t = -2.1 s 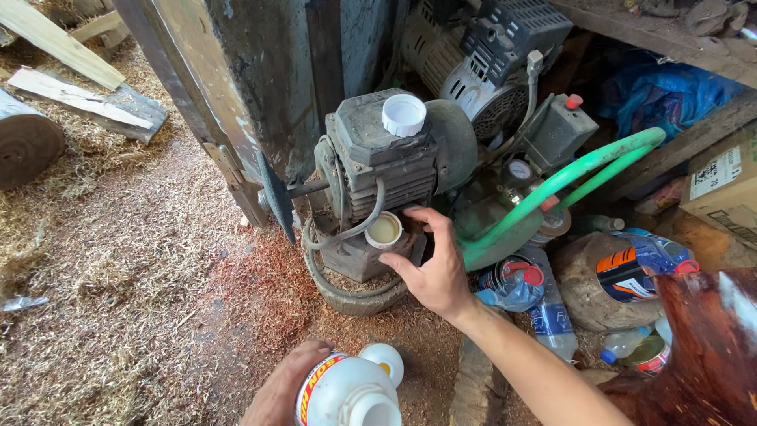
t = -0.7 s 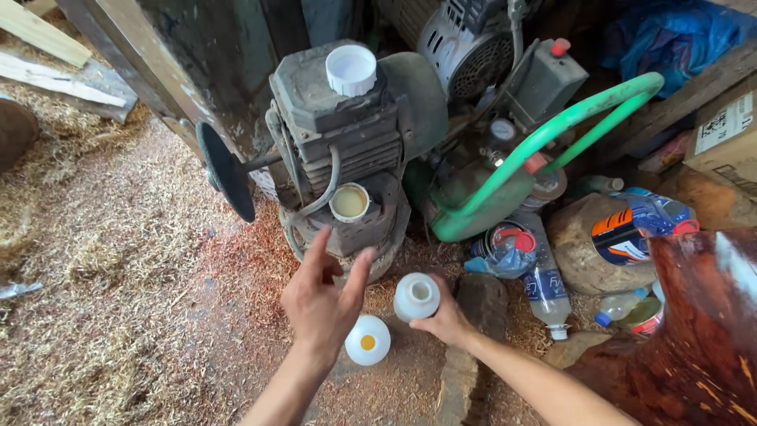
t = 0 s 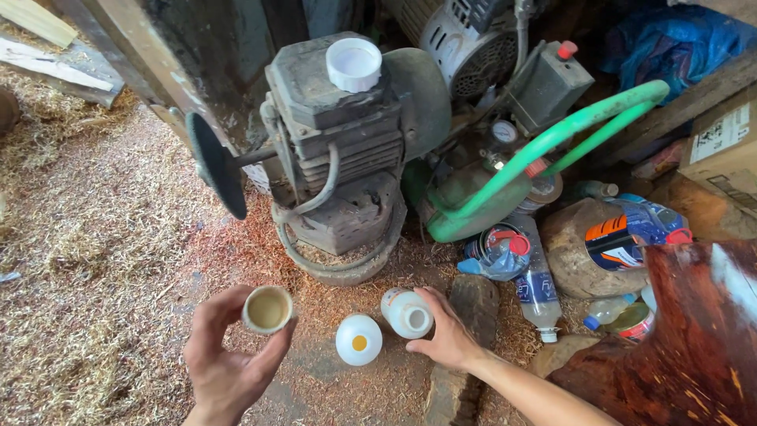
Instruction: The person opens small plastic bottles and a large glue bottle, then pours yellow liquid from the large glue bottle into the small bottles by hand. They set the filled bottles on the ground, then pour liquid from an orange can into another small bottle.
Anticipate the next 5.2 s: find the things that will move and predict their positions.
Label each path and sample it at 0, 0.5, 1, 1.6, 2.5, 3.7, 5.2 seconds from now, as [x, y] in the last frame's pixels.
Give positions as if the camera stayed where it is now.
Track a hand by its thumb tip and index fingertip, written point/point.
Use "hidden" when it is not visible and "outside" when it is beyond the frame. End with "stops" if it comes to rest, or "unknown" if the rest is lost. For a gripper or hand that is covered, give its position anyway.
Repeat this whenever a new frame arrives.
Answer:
white bottle cap with yellowish glue residue: [267, 310] [273, 336] [246, 356] [231, 371] [235, 381] [183, 407] [148, 420]
left hand: [291, 320]/[251, 294] [286, 361]/[277, 324] [243, 382]/[259, 328] [240, 349]/[265, 335] [244, 350]/[265, 350] [194, 397]/[213, 372] [143, 425]/[194, 393]
right hand: [410, 349]/[418, 285] [351, 211]/[355, 198] [356, 205]/[360, 198] [299, 353]/[285, 337] [266, 365]/[250, 354] [246, 406]/[234, 405] [255, 389]/[231, 372]

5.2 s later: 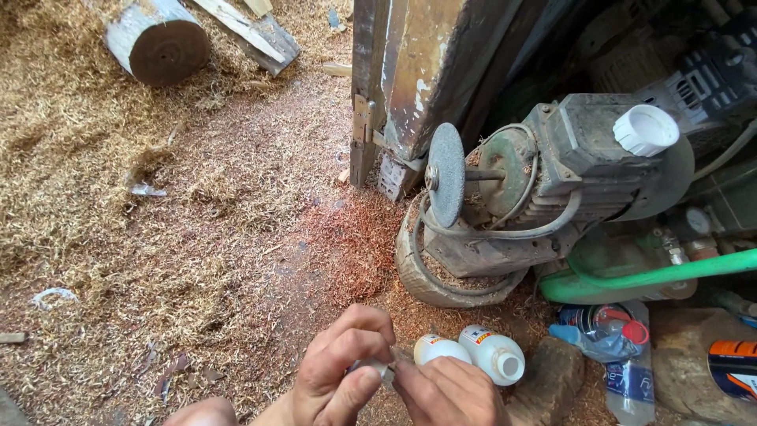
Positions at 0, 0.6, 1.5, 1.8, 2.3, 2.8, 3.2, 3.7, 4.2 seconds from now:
white bottle cap with yellowish glue residue: [378, 372] [381, 355] [371, 360] [371, 355] [379, 368] [405, 353] [375, 356] [397, 356] [405, 356]
thin dark scraping stick: hidden hidden [397, 365] hidden hidden hidden [404, 371] [413, 363] hidden
left hand: [365, 374]/[386, 360] [377, 353]/[389, 343] [376, 378]/[390, 339] [372, 357]/[384, 338] [372, 372]/[392, 349] [392, 349]/[404, 350] [389, 366]/[397, 331] [397, 357]/[404, 345] [409, 352]/[414, 340]
right hand: [402, 376]/[400, 352] [394, 371]/[390, 353] [409, 372]/[414, 368] [391, 379]/[388, 371] [405, 373]/[405, 361] [404, 379]/[399, 369] [421, 390]/[416, 389] [423, 374]/[423, 359] [422, 386]/[420, 369]

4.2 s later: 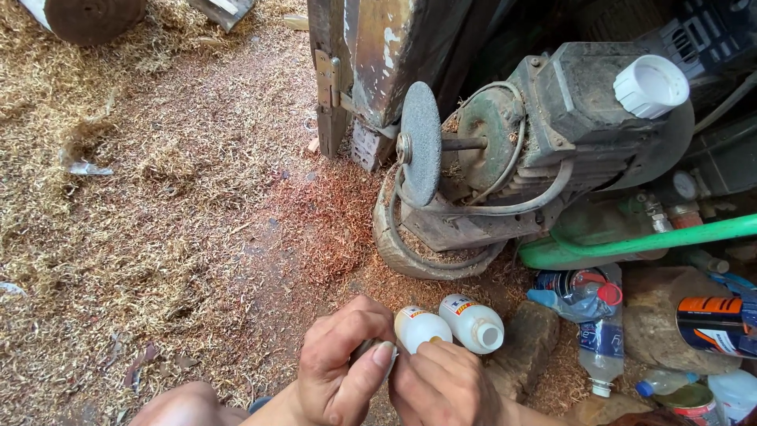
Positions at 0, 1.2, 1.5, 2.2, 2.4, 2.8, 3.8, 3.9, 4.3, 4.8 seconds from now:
white bottle cap with yellowish glue residue: [381, 354] [384, 360] [387, 356] [395, 385] [376, 377] [381, 372] [374, 417] [377, 422] [374, 423] [362, 414]
thin dark scraping stick: hidden [402, 350] [401, 341] [400, 371] [400, 379] hidden hidden hidden hidden hidden
left hand: [384, 350]/[390, 335] [373, 324]/[392, 335] [373, 318]/[392, 331] [383, 365]/[393, 355] [379, 386]/[384, 352] [385, 377]/[391, 356] [362, 417]/[386, 390] outside/[391, 393] [366, 424]/[390, 392] [347, 415]/[380, 387]
right hand: [402, 376]/[399, 361] [411, 365]/[413, 355] [414, 357]/[409, 342] [403, 395]/[401, 405] [413, 387]/[415, 383] [412, 378]/[409, 363] [394, 399]/[399, 411] [399, 397]/[401, 406] [390, 408]/[386, 413] [375, 425]/outside

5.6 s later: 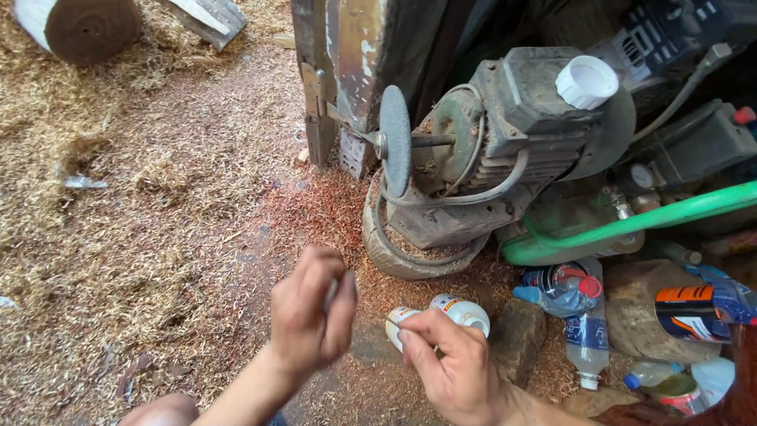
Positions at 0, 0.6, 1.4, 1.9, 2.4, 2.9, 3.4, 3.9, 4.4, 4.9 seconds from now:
white bottle cap with yellowish glue residue: [339, 291] [349, 313] [364, 348] [391, 344] [387, 349] [380, 363] [377, 348] [387, 351] [384, 347] [380, 345]
thin dark scraping stick: [394, 323] hidden hidden hidden hidden hidden hidden hidden hidden [401, 346]
left hand: [347, 268]/[344, 266] [351, 272]/[350, 273] [355, 365]/[389, 335] [385, 335]/[400, 334] [380, 332]/[396, 332] [360, 351]/[387, 343] [371, 371]/[401, 336] [381, 331]/[402, 334] [375, 323]/[397, 334] [369, 333]/[395, 324]
right hand: [404, 338]/[403, 333] [403, 345]/[406, 335] [409, 381]/[418, 369] [411, 363]/[409, 338] [401, 360]/[398, 362] [394, 374]/[382, 371] [414, 352]/[409, 344] [412, 353]/[408, 343] [401, 360]/[403, 366] [415, 356]/[420, 349]

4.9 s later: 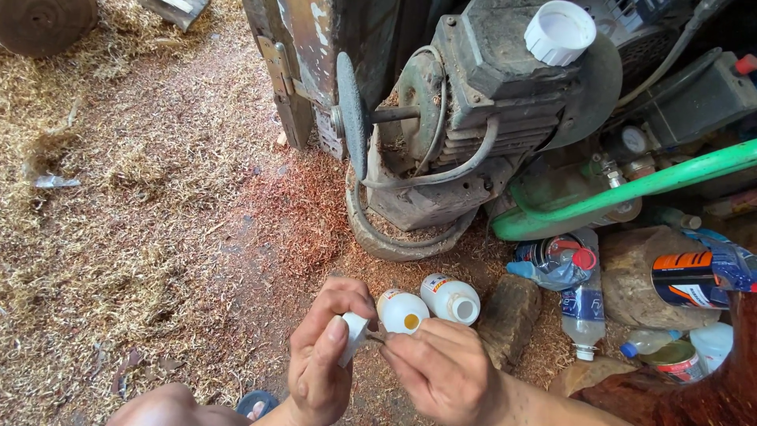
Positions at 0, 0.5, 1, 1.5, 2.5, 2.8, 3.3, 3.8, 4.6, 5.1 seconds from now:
white bottle cap with yellowish glue residue: [351, 338] [339, 321] [347, 294] [345, 307] [340, 312] [357, 321] [359, 326] [368, 318] [360, 327] [365, 326]
thin dark scraping stick: [374, 338] [382, 324] [380, 312] [381, 307] [370, 319] [366, 309] hidden hidden [372, 331] hidden
left hand: [338, 328]/[368, 314] [327, 291]/[356, 297] [354, 303]/[345, 297] [344, 293]/[337, 285] [325, 295]/[359, 285] [354, 285]/[365, 303] [361, 285]/[358, 316] [361, 290]/[369, 310] [356, 307]/[373, 303] [356, 329]/[373, 290]
right hand: [389, 348]/[393, 341] [397, 334]/[396, 323] [393, 323]/[396, 315] [394, 316]/[397, 307] [387, 331]/[388, 317] [381, 331]/[374, 309] [378, 333]/[368, 315] [381, 332]/[383, 334] [389, 347]/[381, 339] [390, 344]/[381, 334]

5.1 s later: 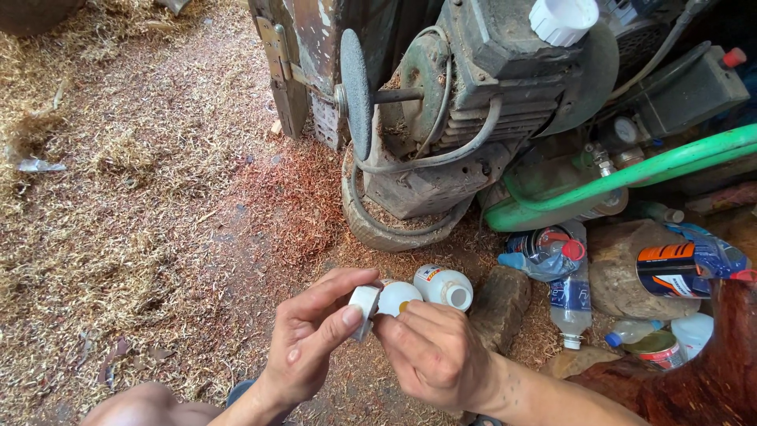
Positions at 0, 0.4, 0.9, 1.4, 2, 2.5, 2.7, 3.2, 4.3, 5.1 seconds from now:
white bottle cap with yellowish glue residue: [363, 311] [370, 322] [368, 327] [372, 325] [373, 325] [370, 332] [361, 323] [378, 329] [328, 270] [364, 339]
left hand: [355, 313]/[371, 277] [359, 343]/[376, 288] [358, 360]/[375, 310] [357, 360]/[371, 299] [358, 353]/[369, 299] [357, 364]/[372, 309] [344, 356]/[358, 291] [364, 365]/[371, 321] [292, 249]/[328, 239] [354, 375]/[372, 318]
right hand: [387, 329]/[379, 318] [406, 319]/[403, 304] [397, 334]/[394, 331] [404, 337]/[399, 312] [400, 333]/[396, 336] [406, 334]/[407, 333] [410, 337]/[412, 331] [393, 313]/[395, 312] [393, 321]/[392, 325] [417, 343]/[404, 318]

